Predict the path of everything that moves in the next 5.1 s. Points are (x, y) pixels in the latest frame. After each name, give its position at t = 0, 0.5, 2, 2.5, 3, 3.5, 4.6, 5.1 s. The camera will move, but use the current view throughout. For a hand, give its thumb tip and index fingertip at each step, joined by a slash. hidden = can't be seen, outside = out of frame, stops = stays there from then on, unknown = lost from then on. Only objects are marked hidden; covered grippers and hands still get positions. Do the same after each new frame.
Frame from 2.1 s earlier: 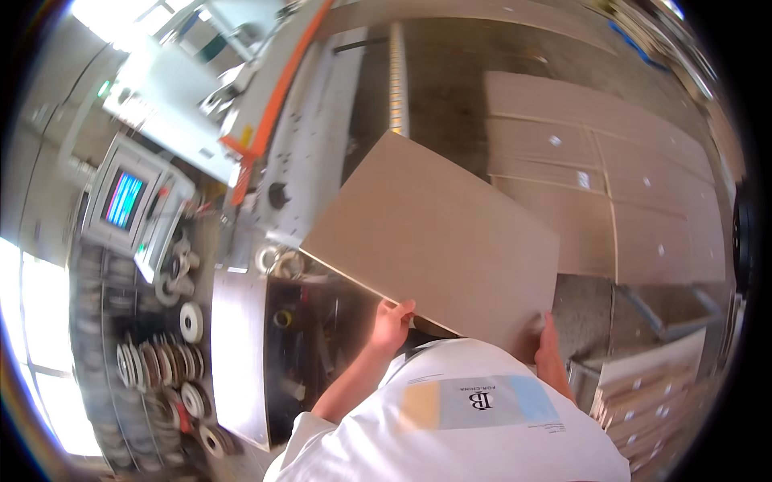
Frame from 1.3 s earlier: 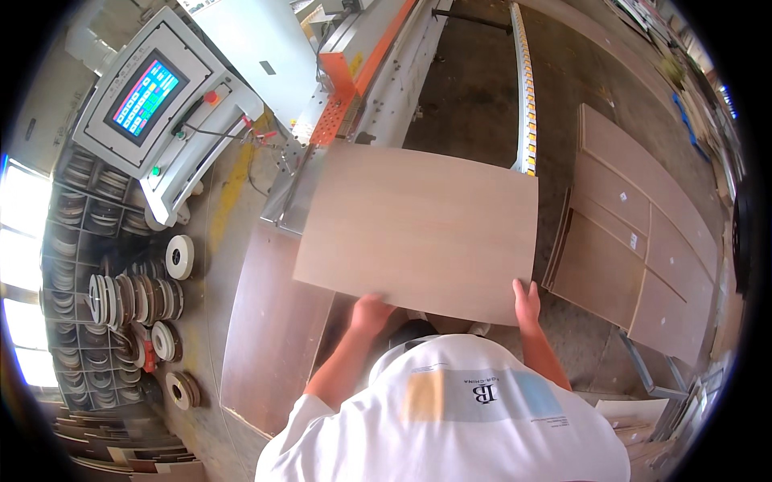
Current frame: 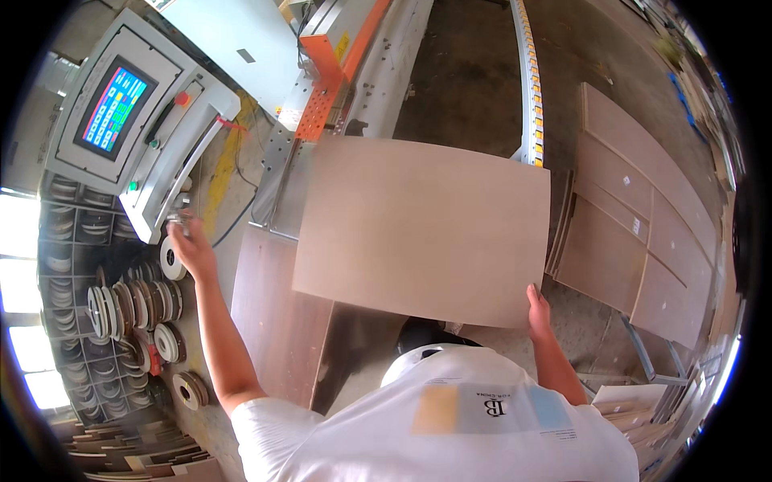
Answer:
large wide brown panel: (425, 229) (537, 310) (494, 362) (462, 344) (513, 355) (462, 352) (486, 387) (463, 385)
metal air blow gun with hose: (181, 222) (305, 280) (260, 381) (244, 318) (423, 371) (344, 402) (410, 345) (358, 354)
left hand: (197, 219)/(192, 216) (300, 284)/(298, 287) (257, 371)/(248, 364) (252, 315)/(243, 314) (404, 369)/(387, 360) (344, 401)/(329, 400) (403, 344)/(393, 337) (369, 350)/(372, 344)
right hand: (532, 286)/(526, 285) (525, 283)/(518, 281) (531, 290)/(519, 296) (534, 291)/(522, 297) (531, 290)/(520, 299) (532, 289)/(521, 297) (541, 292)/(527, 304) (504, 320)/(505, 320)

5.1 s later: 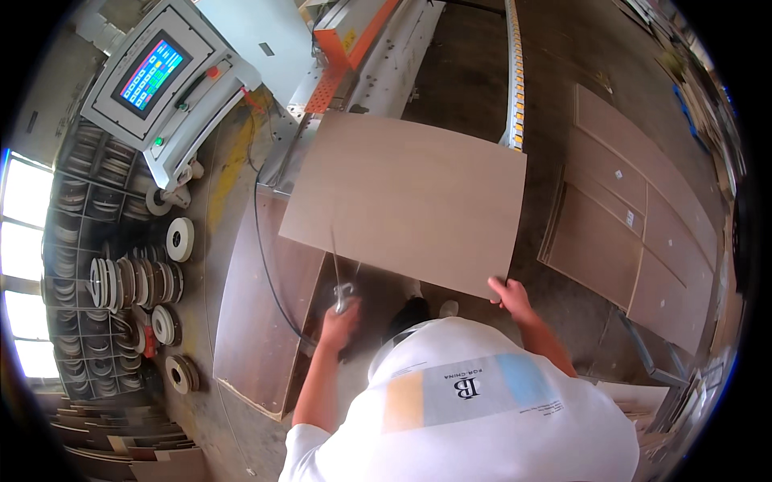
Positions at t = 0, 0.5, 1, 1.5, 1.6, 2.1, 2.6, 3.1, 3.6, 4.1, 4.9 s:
large wide brown panel: (408, 199) (336, 138) (367, 73) (422, 43) (448, 26) outside stops
metal air blow gun with hose: (343, 295) (354, 244) (356, 217) (377, 158) (379, 156) (411, 234) (397, 241) (392, 237) (472, 217) (563, 216) (509, 211)
left hand: (356, 305)/(360, 302) (369, 249)/(375, 249) (371, 224)/(378, 226) (386, 171)/(392, 174) (391, 172)/(393, 181) (401, 258)/(381, 255) (389, 264)/(370, 264) (379, 258)/(363, 249) (451, 239)/(434, 228) (537, 228)/(520, 218) (476, 229)/(459, 217)
right hand: (490, 283)/(492, 287) (469, 295)/(483, 285) (476, 267)/(492, 261) (488, 209)/(501, 206) (491, 200)/(504, 197) (516, 200)/(517, 215) (500, 200)/(503, 214) (511, 207)/(499, 212) (551, 267)/(543, 264) (566, 287)/(558, 286) (572, 238)/(565, 240)

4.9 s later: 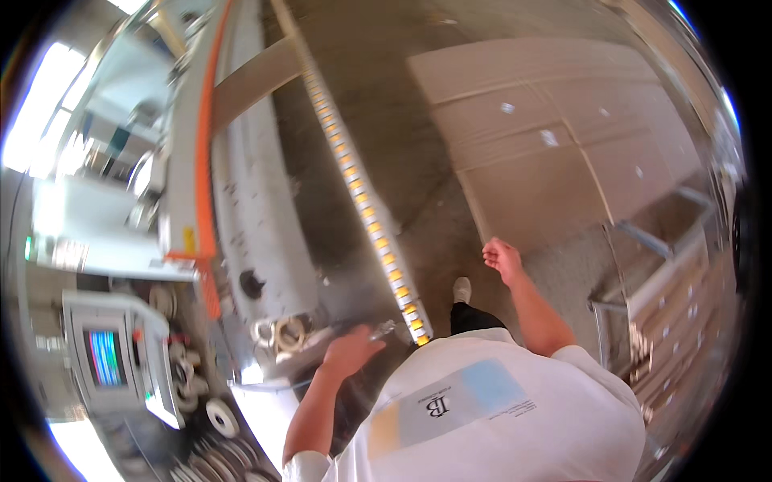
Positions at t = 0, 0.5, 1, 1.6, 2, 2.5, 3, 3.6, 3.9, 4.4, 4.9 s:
metal air blow gun with hose: (382, 330) (199, 367) (173, 335) (181, 336) stops
pair of narrow brown strips with labels: (511, 146) (511, 146) (511, 146) (511, 146) (511, 146) (514, 153) (543, 183) (572, 208) (620, 210) (680, 313) (684, 326)
left hand: (378, 342)/(362, 336) (216, 361)/(210, 357) (188, 333)/(188, 336) (426, 276)/(424, 266) (470, 239)/(466, 236) (449, 165)/(446, 169) (508, 245)/(503, 244) (560, 289)/(557, 288) (574, 303)/(572, 299) (552, 285)/(548, 277) (553, 292)/(548, 287)
right hand: (496, 241)/(490, 247) (449, 269)/(449, 277) (496, 328)/(495, 331) (524, 314)/(523, 317) (559, 340)/(555, 344) (559, 318)/(555, 324) (527, 231)/(535, 243) (554, 254)/(575, 256) (600, 275)/(619, 278) (654, 336)/(658, 352) (661, 344)/(666, 360)

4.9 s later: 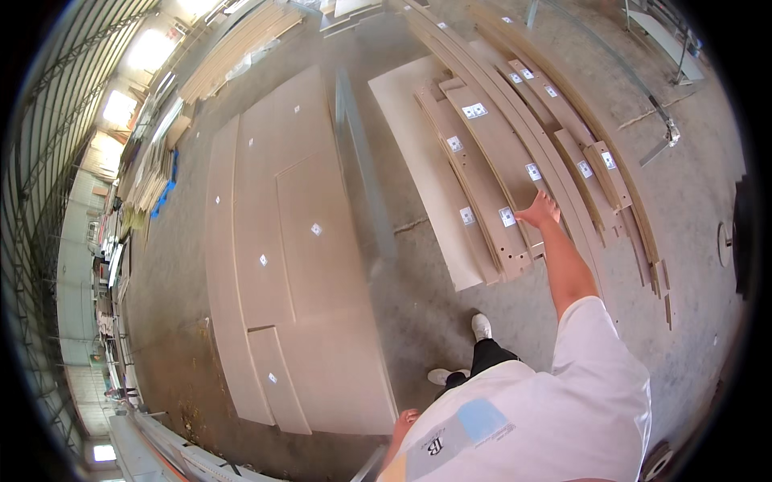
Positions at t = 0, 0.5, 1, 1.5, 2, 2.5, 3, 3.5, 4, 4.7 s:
medium oblong brown panel with label: (276, 386) (276, 386) (276, 386) (276, 386) (285, 388) (284, 403) outside outside outside outside
left hand: (420, 417)/(417, 413) (434, 414)/(429, 410) (438, 434)/(436, 432) (381, 440)/(381, 439) (324, 426)/(326, 428) (323, 432)/(326, 430) outside outside outside outside
right hand: (519, 219)/(544, 190) (525, 232)/(540, 205) (527, 224)/(533, 205) (481, 380)/(485, 375) (477, 426)/(486, 420) (463, 442)/(471, 436) (375, 425)/(378, 411) (348, 437)/(360, 424) outside outside

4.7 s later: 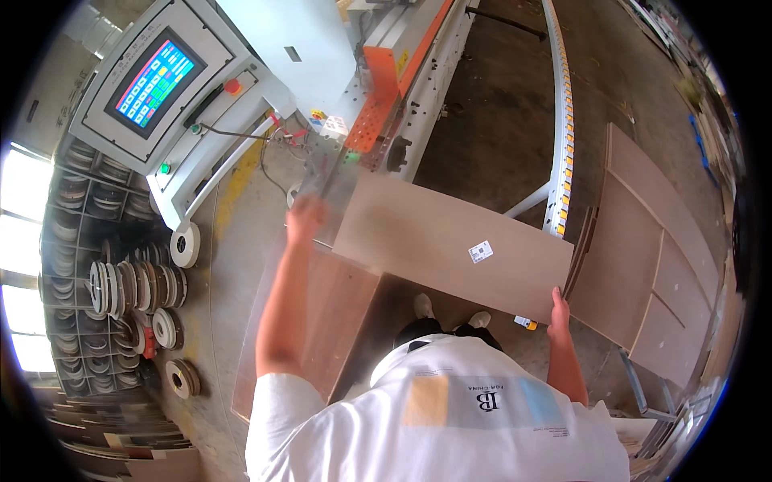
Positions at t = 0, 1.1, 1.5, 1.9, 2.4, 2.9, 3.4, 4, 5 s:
metal air blow gun with hose: (285, 140) (294, 277) (408, 314) (322, 344) (422, 383) (351, 318) (420, 357) (402, 271) (435, 180)
medium oblong brown panel with label: (456, 245) (444, 239) (466, 247) (464, 250) (464, 249) (467, 250) (462, 248) (444, 240) (498, 132)
left hand: (319, 199)/(321, 199) (288, 290)/(277, 284) (405, 335)/(396, 333) (341, 356)/(331, 354) (416, 395)/(404, 383) (362, 325)/(361, 332) (413, 365)/(407, 358) (419, 278)/(406, 263) (449, 190)/(441, 185)
right hand: (557, 287)/(550, 287) (547, 278)/(534, 279) (549, 280)/(534, 291) (542, 280)/(530, 288) (542, 280)/(534, 288) (550, 278)/(541, 286) (545, 283)/(539, 294) (519, 314)/(534, 309) (544, 214)/(555, 218)

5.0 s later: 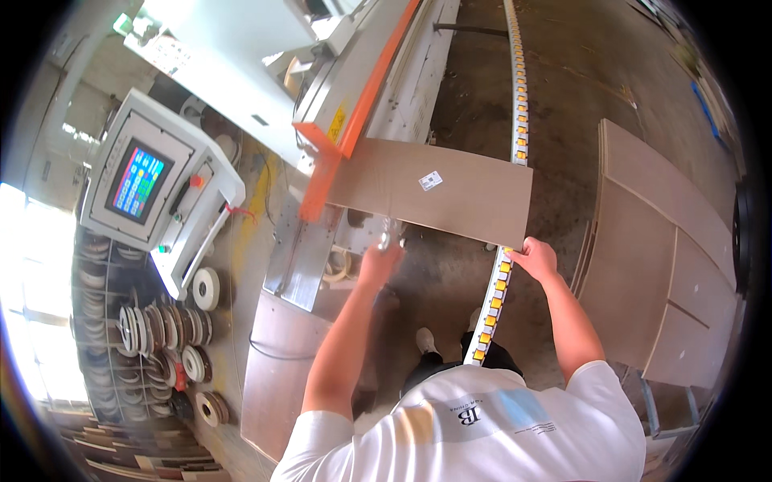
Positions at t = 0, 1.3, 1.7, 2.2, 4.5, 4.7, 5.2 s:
metal air blow gun with hose: (386, 235) hidden (500, 418) (463, 411) (256, 209) (251, 228) hidden
medium oblong brown panel with label: (425, 187) outside stops
left hand: (396, 245)/(393, 238) (467, 373)/(461, 355) (475, 396)/(469, 378) (440, 389)/(440, 370) (271, 206)/(266, 200) (349, 214)/(342, 209) (574, 358)/(574, 351)
right hand: (511, 253)/(526, 256) (514, 415)/(501, 417) (574, 407)/(561, 404) (590, 378)/(579, 381) (524, 422)/(521, 421) (512, 430)/(507, 431) (587, 389)/(581, 389)

